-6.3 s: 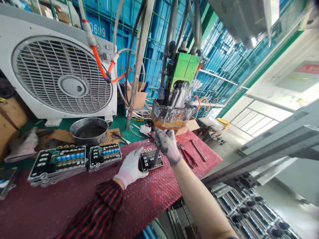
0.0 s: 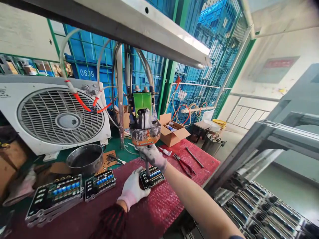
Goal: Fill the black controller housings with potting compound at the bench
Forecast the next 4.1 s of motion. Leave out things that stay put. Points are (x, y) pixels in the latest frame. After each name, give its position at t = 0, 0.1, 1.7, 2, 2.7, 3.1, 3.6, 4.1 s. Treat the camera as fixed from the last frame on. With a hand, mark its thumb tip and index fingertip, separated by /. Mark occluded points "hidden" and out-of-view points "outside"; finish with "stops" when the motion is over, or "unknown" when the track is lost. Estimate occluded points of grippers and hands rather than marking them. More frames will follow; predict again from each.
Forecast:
black controller housing: (56, 195) (56, 195) (93, 184) (95, 182) (98, 178) stops

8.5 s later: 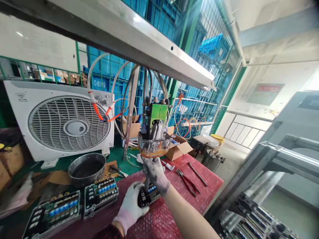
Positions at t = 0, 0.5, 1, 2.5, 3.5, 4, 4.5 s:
right hand: (141, 156)/(147, 164) (142, 157)/(150, 164) (142, 158)/(150, 166) (143, 156)/(149, 157) (145, 157)/(151, 155) (148, 155)/(152, 155) (147, 157)/(154, 156)

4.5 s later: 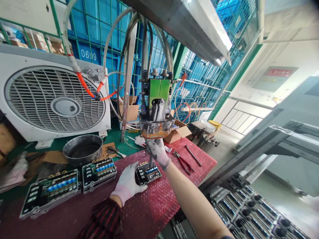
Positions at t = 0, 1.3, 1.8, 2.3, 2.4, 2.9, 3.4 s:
green potting dispenser head with nozzle: (158, 110) (163, 105) (163, 107) (163, 109) (165, 110) (164, 110) (161, 107)

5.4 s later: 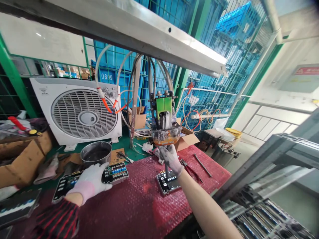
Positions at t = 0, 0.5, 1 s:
black controller housing: (115, 173) (156, 177) (158, 176)
left hand: (110, 184)/(109, 164) (152, 189)/(146, 166) (149, 185)/(146, 170)

